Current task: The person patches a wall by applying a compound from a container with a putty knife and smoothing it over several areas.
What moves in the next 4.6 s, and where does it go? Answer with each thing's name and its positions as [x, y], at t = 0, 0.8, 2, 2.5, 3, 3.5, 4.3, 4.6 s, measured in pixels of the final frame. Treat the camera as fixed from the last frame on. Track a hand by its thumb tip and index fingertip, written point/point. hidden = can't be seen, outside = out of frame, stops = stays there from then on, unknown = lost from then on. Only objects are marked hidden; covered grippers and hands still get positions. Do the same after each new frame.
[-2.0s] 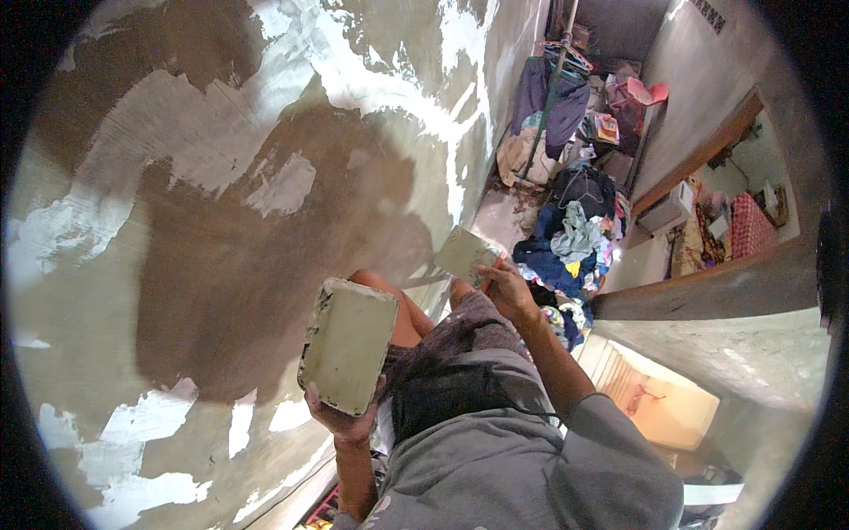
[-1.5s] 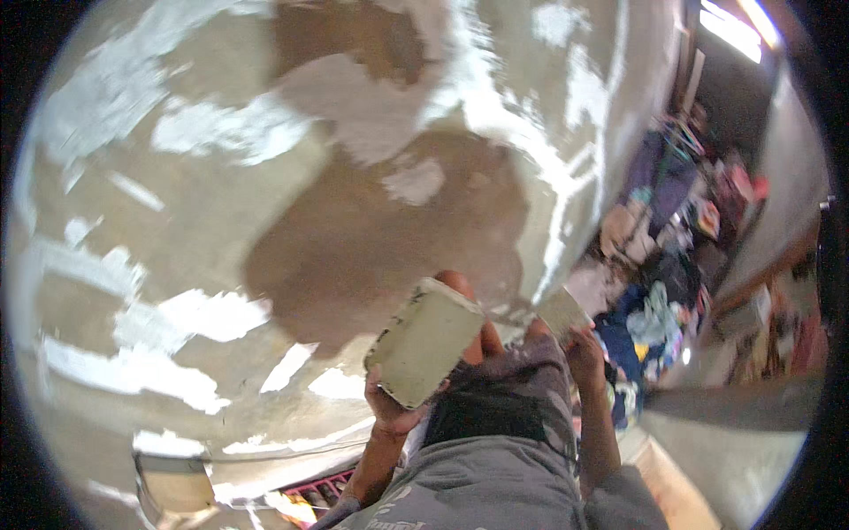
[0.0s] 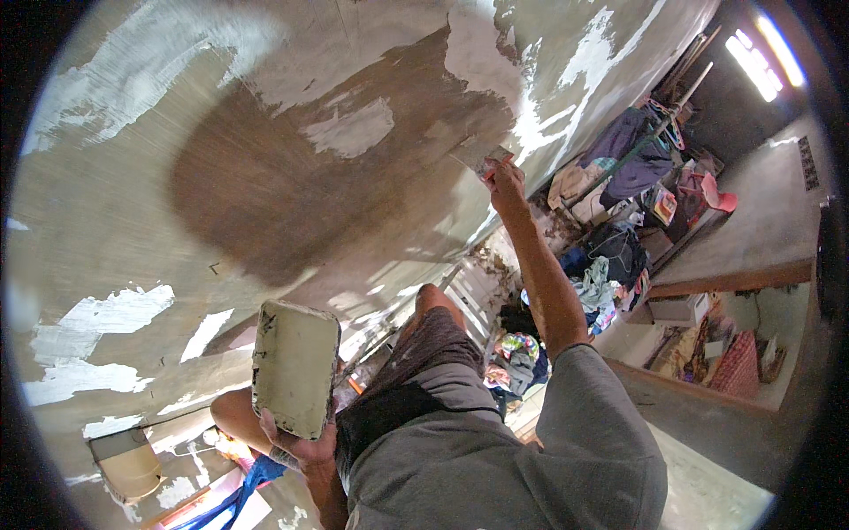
rectangular tray of wall compound: [296, 368] [287, 376] [266, 389] [270, 378] [268, 380] stops
putty knife with orange grip: [482, 155] [452, 168] [360, 178] [385, 203] [382, 191] [372, 181] [371, 178] [332, 205]
left hand: [262, 417]/[273, 379] [263, 423]/[263, 391] [249, 428]/[250, 397] [261, 413]/[252, 387] [274, 417]/[251, 391] stops
right hand: [490, 160]/[489, 158] [462, 172]/[462, 172] [345, 196]/[354, 195] [381, 223]/[383, 230] [386, 195]/[391, 201] [379, 183]/[383, 191] [366, 196]/[369, 197] [327, 230]/[332, 228]

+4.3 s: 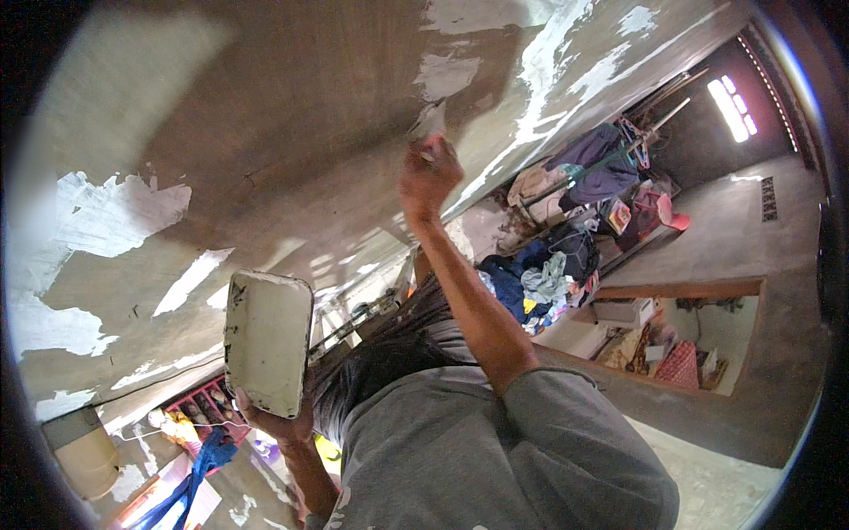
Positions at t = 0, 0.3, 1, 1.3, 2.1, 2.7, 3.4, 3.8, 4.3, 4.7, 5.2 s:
rectangular tray of wall compound: [268, 342] [267, 339] [270, 338] [271, 337] [268, 343] [271, 343] [296, 347] [300, 344] [285, 360] [288, 367] [290, 368]
putty knife with orange grip: [430, 126] [384, 143] [440, 140] [442, 121] [424, 161] [430, 135] [439, 230] [369, 236] [301, 307] [306, 313] [338, 299]
left hand: [247, 385]/[244, 358] [247, 385]/[242, 352] [265, 384]/[243, 355] [264, 383]/[244, 353] [239, 396]/[242, 360] [296, 381]/[245, 362] [263, 403]/[274, 356] [262, 396]/[275, 351] [258, 415]/[263, 372] [269, 422]/[267, 380] [271, 420]/[268, 380]
right hand: [422, 142]/[423, 143] [373, 167]/[378, 166] [446, 146]/[453, 154] [452, 139]/[453, 132] [435, 172]/[433, 171] [439, 140]/[440, 142] [460, 243]/[462, 242] [394, 255]/[403, 264] [345, 315]/[320, 301] [353, 323]/[324, 307] [360, 308]/[334, 292]

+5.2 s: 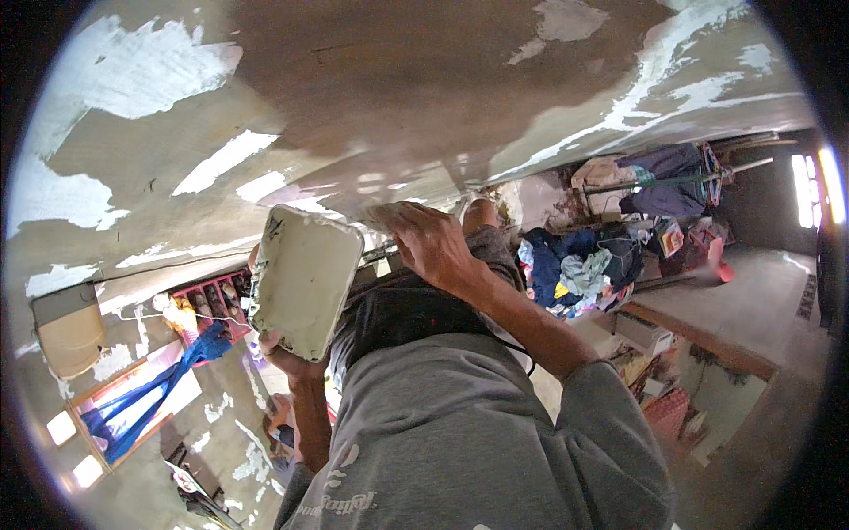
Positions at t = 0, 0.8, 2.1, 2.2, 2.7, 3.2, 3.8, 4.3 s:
rectangular tray of wall compound: [305, 281] [300, 280] [306, 272] [301, 275] [293, 290] [284, 296] [279, 291] [274, 287]
putty knife with orange grip: [381, 219] [408, 146] [401, 135] [392, 147] [267, 115] [290, 125] [322, 185] [328, 178]
left hand: [267, 333]/[277, 288] [264, 337]/[278, 285] [270, 328]/[281, 281] [270, 331]/[279, 284] [266, 347]/[274, 298] [263, 352]/[269, 305] unknown
right hand: [402, 235]/[379, 210] [407, 166]/[402, 140] [417, 134]/[423, 128] [409, 150]/[417, 146] [287, 124]/[284, 110] [304, 124]/[312, 116] [336, 190]/[350, 196] [352, 193]/[376, 200]

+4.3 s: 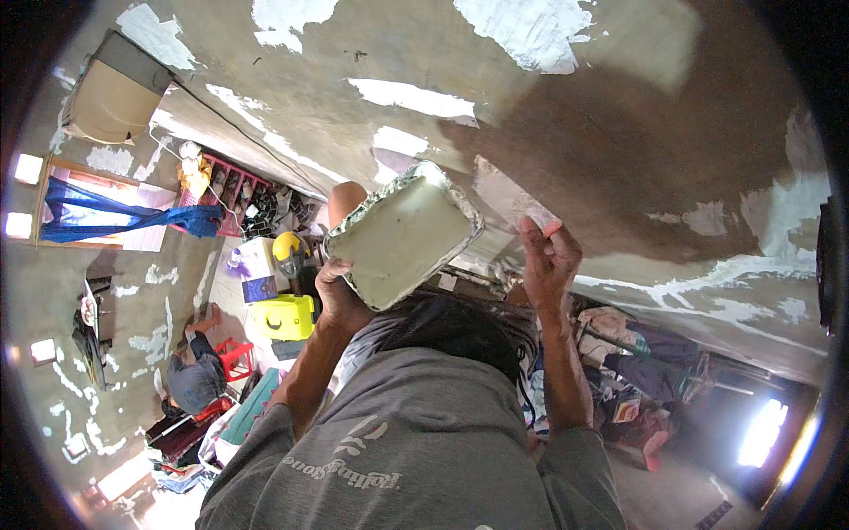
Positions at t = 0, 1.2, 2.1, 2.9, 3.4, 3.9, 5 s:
rectangular tray of wall compound: [403, 236] [440, 235] [458, 243] [461, 232] [473, 233] [482, 246] [473, 230]
putty knife with orange grip: [515, 197] [526, 202] [527, 196] [521, 218] [496, 205] [466, 218] [471, 233]
left hand: [347, 265]/[385, 214] [389, 275]/[416, 244] [422, 278]/[441, 250] [405, 226]/[442, 217] [410, 222]/[446, 212] [402, 217]/[459, 222] [402, 217]/[456, 209]
right hand: [525, 223]/[533, 241] [530, 223]/[536, 215] [522, 219]/[530, 215] [528, 234]/[543, 259] [500, 228]/[509, 238] [482, 239]/[497, 245] [493, 247]/[515, 247]

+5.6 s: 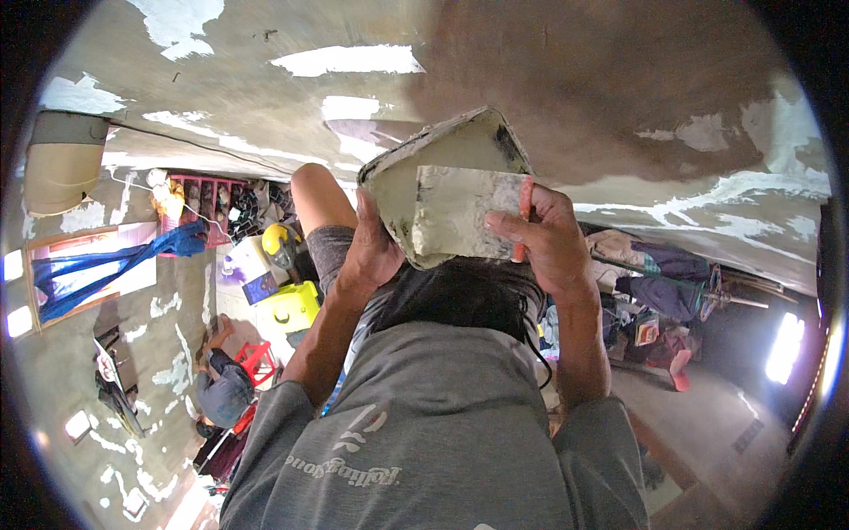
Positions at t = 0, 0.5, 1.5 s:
rectangular tray of wall compound: [444, 185] [461, 182] [466, 212]
putty knife with orange grip: [472, 213] [488, 185] [525, 159]
left hand: [357, 194]/[416, 165] [372, 196]/[433, 163] [390, 209]/[451, 182]
right hand: [491, 216]/[515, 230] [500, 197]/[506, 200] [540, 173]/[543, 189]

